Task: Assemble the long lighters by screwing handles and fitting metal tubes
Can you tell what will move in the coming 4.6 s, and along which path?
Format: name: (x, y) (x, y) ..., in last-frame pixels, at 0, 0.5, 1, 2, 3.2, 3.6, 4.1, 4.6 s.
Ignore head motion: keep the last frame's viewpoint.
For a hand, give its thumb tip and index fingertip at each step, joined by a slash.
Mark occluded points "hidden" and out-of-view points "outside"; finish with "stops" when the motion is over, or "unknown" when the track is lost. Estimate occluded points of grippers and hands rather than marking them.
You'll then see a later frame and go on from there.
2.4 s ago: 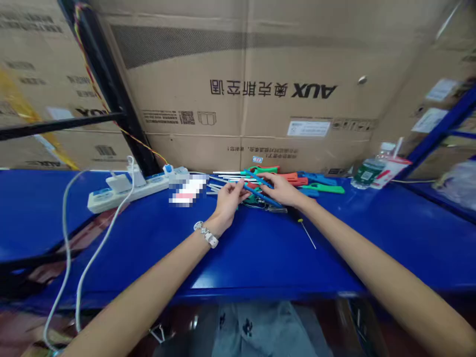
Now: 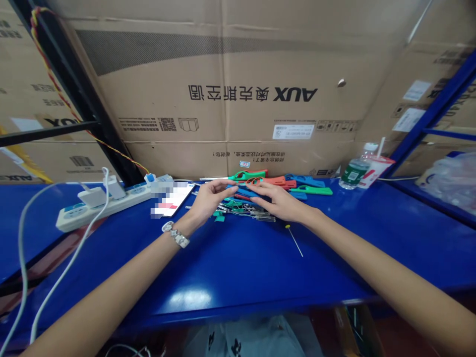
blue lighter handle: (246, 192) (263, 180) (292, 168) (297, 175) stops
red lighter handle: hidden (243, 197) (243, 197) (238, 194) (249, 218) (241, 226) (253, 225) (244, 226)
black and yellow screwdriver: (289, 228) (289, 228) (289, 228) (289, 228) hidden hidden (284, 218) (270, 203)
metal lighter tube: hidden hidden hidden hidden (196, 207) (177, 228) (186, 230) (162, 243)
teal plastic collar: hidden hidden hidden hidden (222, 213) (221, 224) hidden hidden
left hand: (239, 188)/(237, 184) (254, 183)/(255, 178) (278, 172)/(283, 170) (222, 196)/(225, 194) (201, 229)/(192, 246) (226, 238)/(210, 244) (267, 232)/(262, 225) (256, 233)/(247, 229)
right hand: (252, 199)/(241, 184) (267, 188)/(259, 177) (296, 174)/(292, 168) (238, 196)/(246, 193) (260, 231)/(256, 220) (255, 236)/(252, 228) (281, 218)/(287, 214) (265, 202)/(269, 204)

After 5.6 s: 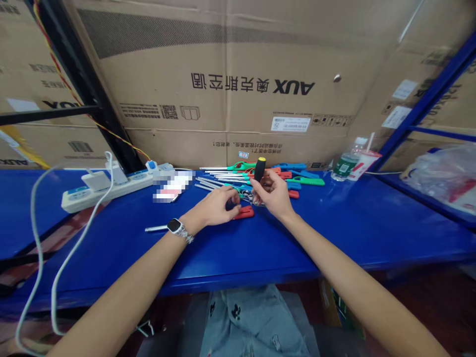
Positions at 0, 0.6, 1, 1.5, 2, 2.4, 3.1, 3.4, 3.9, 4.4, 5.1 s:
left hand: (242, 207)/(238, 206) (251, 217)/(246, 212) (250, 219)/(248, 213) (250, 219)/(246, 213) (250, 218)/(246, 213) (250, 219)/(250, 211) (257, 161)/(260, 163) (266, 167)/(252, 163) (268, 174)/(254, 165) (266, 174)/(252, 166) (258, 171)/(262, 166)
right hand: (250, 181)/(255, 180) (244, 189)/(251, 188) (240, 188)/(255, 189) (242, 186)/(248, 188) (246, 184)/(245, 190) (245, 188)/(251, 192) (245, 185)/(245, 193) (239, 186)/(255, 187) (238, 188)/(245, 186) (238, 188)/(247, 185) (245, 189)/(247, 190)

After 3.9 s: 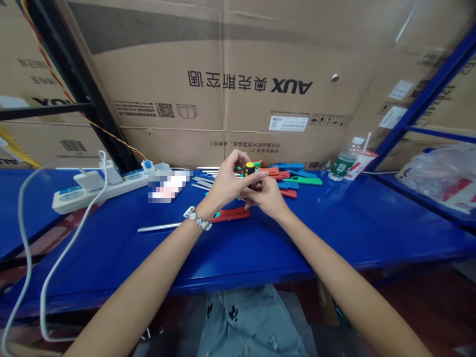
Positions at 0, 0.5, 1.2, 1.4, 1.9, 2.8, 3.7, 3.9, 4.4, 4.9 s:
black and yellow screwdriver: (249, 176) (251, 176) (252, 176) (251, 176) (247, 176) (249, 176) (246, 175) (246, 174) (248, 176) (260, 171)
left hand: (266, 175)/(251, 165) (263, 175)/(250, 166) (256, 172)/(259, 166) (260, 176)/(250, 167) (259, 176)/(245, 171) (261, 177)/(246, 169) (256, 176)/(246, 174) (252, 174)/(251, 166) (252, 172)/(255, 168) (242, 180)/(240, 182)
right hand: (235, 188)/(242, 187) (236, 188)/(245, 186) (243, 189)/(244, 191) (240, 189)/(245, 183) (238, 189)/(247, 186) (238, 192)/(244, 185) (239, 190)/(247, 186) (242, 188)/(249, 192) (241, 189)/(243, 194) (251, 178)/(252, 182)

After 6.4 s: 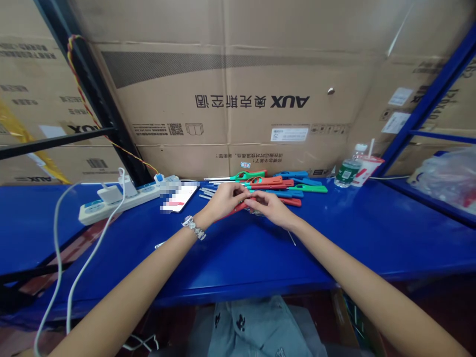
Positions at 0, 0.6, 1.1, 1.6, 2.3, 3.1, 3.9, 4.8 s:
red lighter handle: (239, 206) (239, 219) (249, 205) (251, 186) (261, 235) (259, 234) (262, 233) (259, 241)
metal lighter tube: (161, 245) (226, 298) (222, 265) (199, 175) (225, 184) (223, 183) (231, 181) (224, 193)
teal plastic collar: hidden (235, 249) (243, 225) (227, 180) (243, 211) (242, 210) (244, 200) (210, 177)
left hand: (252, 194)/(249, 200) (243, 191)/(242, 198) (233, 192)/(232, 196) (220, 173)/(227, 178) (235, 179)/(237, 189) (232, 178)/(236, 188) (246, 194)/(247, 197) (211, 166)/(209, 182)
right hand: (246, 202)/(244, 201) (240, 189)/(237, 187) (255, 177)/(252, 185) (266, 176)/(271, 189) (234, 200)/(235, 211) (231, 200)/(235, 212) (241, 188)/(240, 206) (230, 203)/(234, 215)

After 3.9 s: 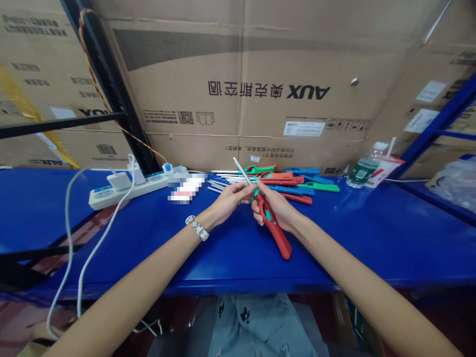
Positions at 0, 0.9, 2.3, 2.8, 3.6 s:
red lighter handle: (274, 227) (272, 236) (271, 201) (259, 189) (261, 195)
metal lighter tube: (242, 173) (234, 184) (235, 162) (225, 168) (226, 174)
teal plastic collar: (254, 192) (220, 167) hidden hidden hidden
left hand: (257, 186)/(257, 191) (222, 156)/(220, 173) (255, 179)/(254, 184) (246, 177)/(247, 178) (244, 177)/(243, 182)
right hand: (252, 180)/(250, 199) (241, 195)/(244, 208) unknown

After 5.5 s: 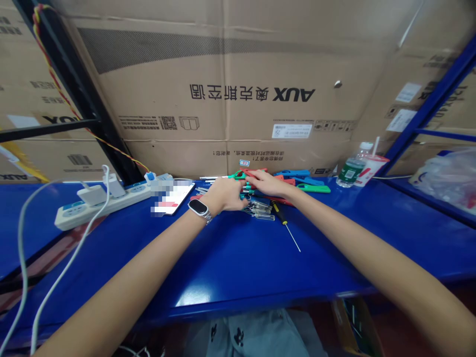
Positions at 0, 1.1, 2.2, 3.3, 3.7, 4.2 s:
red lighter handle: (251, 178) (274, 168) (285, 168) (294, 170) stops
teal plastic collar: hidden (275, 238) (275, 238) (258, 220) hidden hidden
left hand: (246, 200)/(242, 194) (277, 155)/(271, 161) (277, 168)/(280, 170) (234, 219)/(237, 216) (232, 213)/(235, 209) (231, 180)/(233, 177)

